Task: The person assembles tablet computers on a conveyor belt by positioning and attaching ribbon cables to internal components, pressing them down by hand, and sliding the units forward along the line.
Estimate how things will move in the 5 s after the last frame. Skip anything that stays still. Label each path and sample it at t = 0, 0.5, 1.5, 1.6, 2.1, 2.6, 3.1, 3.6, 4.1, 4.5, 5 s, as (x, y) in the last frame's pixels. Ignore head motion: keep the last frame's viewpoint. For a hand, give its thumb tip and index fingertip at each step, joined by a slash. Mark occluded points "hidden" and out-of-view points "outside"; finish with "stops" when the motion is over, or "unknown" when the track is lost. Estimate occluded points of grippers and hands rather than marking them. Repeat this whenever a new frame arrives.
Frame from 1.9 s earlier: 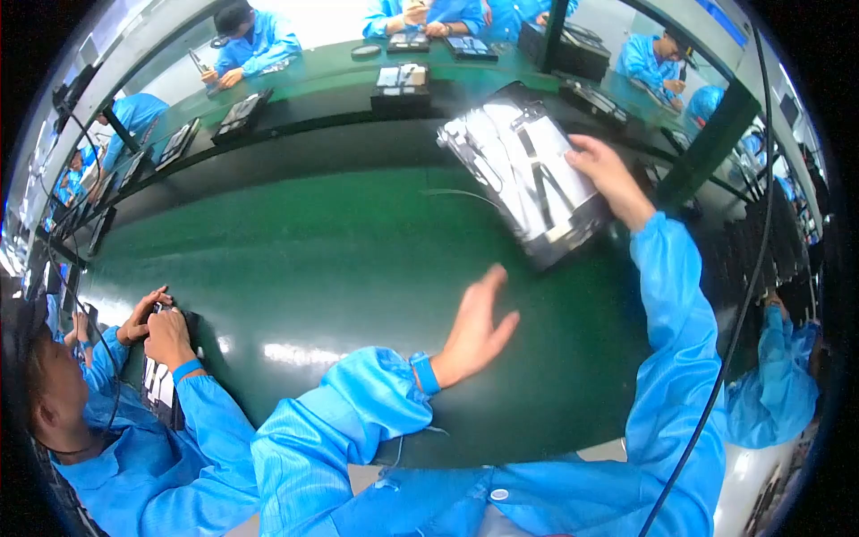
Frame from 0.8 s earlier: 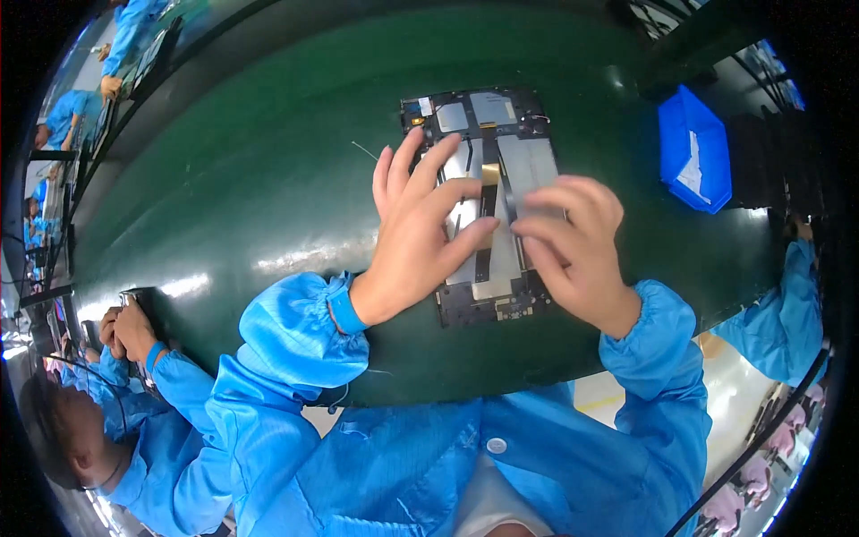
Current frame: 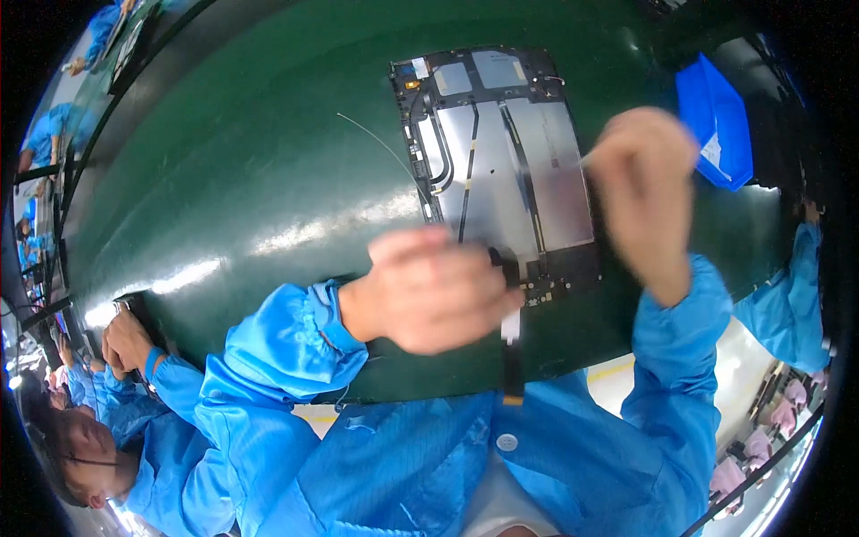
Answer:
left hand: (484, 295)/(505, 294) (501, 191)/(499, 182) (495, 189)/(495, 164) (527, 228)/(523, 200) (520, 293)/(549, 290) (540, 193)/(539, 182) (539, 190)/(522, 180) (540, 190)/(531, 179) (540, 215)/(544, 203) (539, 215)/(541, 202) (544, 217)/(529, 205)
right hand: (597, 155)/(605, 155) (703, 155)/(702, 121) (547, 231)/(555, 215) (551, 234)/(560, 222) (555, 247)/(557, 239) (756, 150)/(762, 141) (569, 289)/(566, 270) (571, 291)/(565, 273) (576, 292)/(571, 277) (572, 288)/(568, 275) (565, 289)/(568, 278)

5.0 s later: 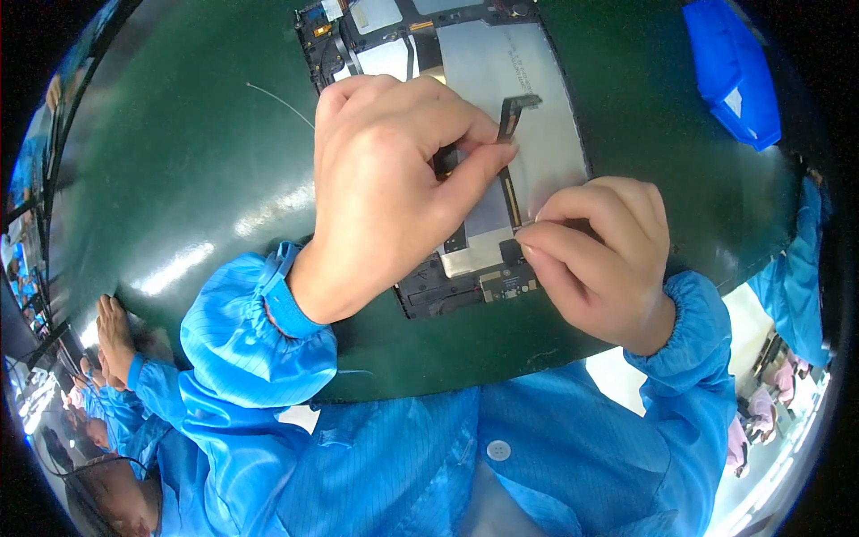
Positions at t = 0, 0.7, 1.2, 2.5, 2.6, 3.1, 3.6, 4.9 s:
open tablet assembly with ribbon cables: (446, 137) (446, 137) (446, 137) (198, 51) (176, 27) (100, 79) stops
open tablet assembly with ribbon cables: hidden hidden hidden outside outside outside outside (501, 98)
left hand: (499, 157)/(474, 144) (478, 164)/(460, 152) (480, 162)/(466, 146) (487, 351)/(496, 390) (486, 309)/(496, 334) (473, 220)/(490, 179) (429, 141)/(358, 60) (459, 271)/(488, 257)
right hand: (540, 251)/(540, 237) (524, 258)/(525, 248) (529, 266)/(525, 245) outside outside outside unknown

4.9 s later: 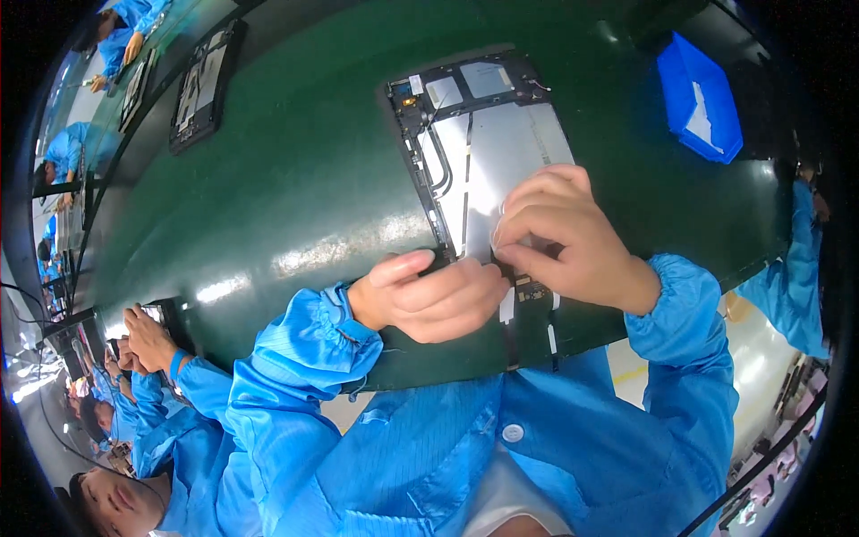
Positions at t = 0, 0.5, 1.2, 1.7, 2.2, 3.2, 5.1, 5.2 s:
left hand: (470, 283)/(489, 274) (505, 186)/(507, 178) (484, 173)/(477, 126) (527, 229)/(545, 224) (552, 256)/(572, 245) (578, 191)/(575, 188) (581, 193)/(566, 185) (581, 193)/(567, 184)
right hand: (508, 257)/(508, 242) (731, 97)/(735, 89) (544, 232)/(515, 188) (576, 248)/(563, 240) (584, 238)/(575, 222) (742, 124)/(747, 118) (607, 252)/(610, 240) (608, 252)/(610, 240)

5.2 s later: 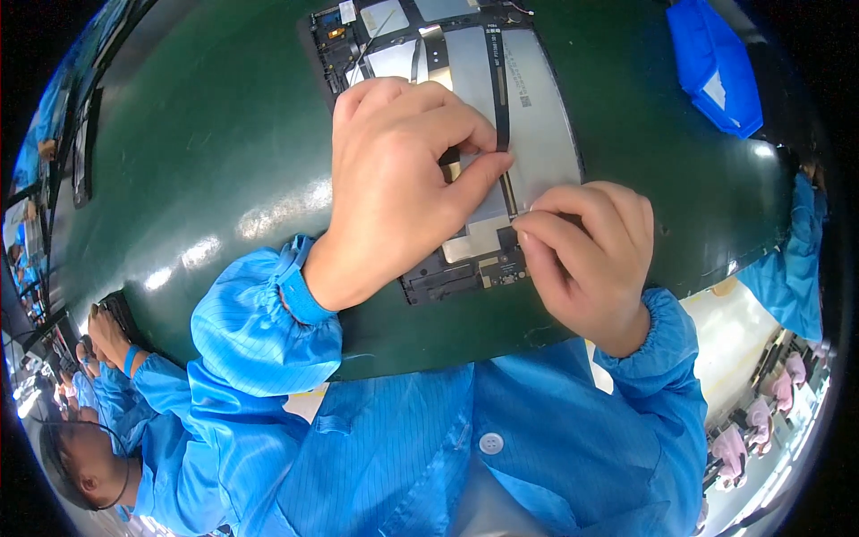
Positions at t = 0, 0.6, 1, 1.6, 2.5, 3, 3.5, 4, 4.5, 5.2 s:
open tablet assembly with ribbon cables: (450, 134) (450, 134) (450, 134) (450, 134) (443, 156) (466, 136) (375, 0) outside stops
left hand: (494, 161)/(471, 151) (487, 160)/(462, 155) (458, 132)/(461, 88) (433, 175)/(447, 143) (479, 212)/(469, 200) (415, 164)/(372, 91) (318, 122)/(269, 77) (503, 282)/(517, 283) outside outside
right hand: (530, 236)/(531, 224) (524, 239)/(525, 225) (524, 262)/(519, 230) (559, 124)/(550, 66) (530, 165)/(520, 86) (545, 145)/(561, 74) outside (420, 10)/outside (411, 60)/(395, 55) (432, 59)/(413, 48)

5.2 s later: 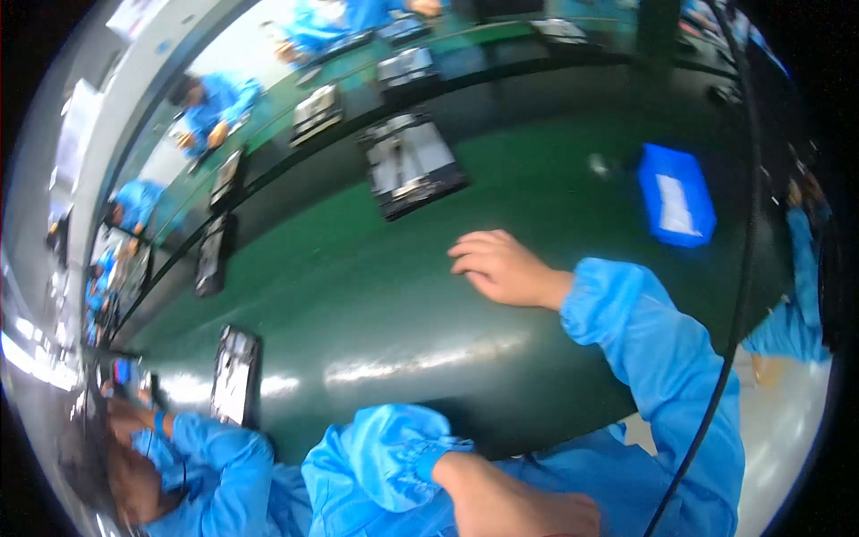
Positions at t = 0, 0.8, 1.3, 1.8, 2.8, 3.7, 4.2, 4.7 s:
left hand: outside (525, 395)/(534, 382) (562, 337)/(568, 332) (571, 331)/(577, 326) (588, 321)/(595, 315) (613, 307)/(616, 301) (624, 298)/(626, 292) unknown
right hand: (471, 279)/(460, 272) (469, 278)/(458, 275) (478, 277)/(471, 276) (488, 276)/(476, 272) (504, 270)/(492, 266) (530, 264)/(519, 258) (543, 257)/(532, 251) (542, 255)/(531, 250)

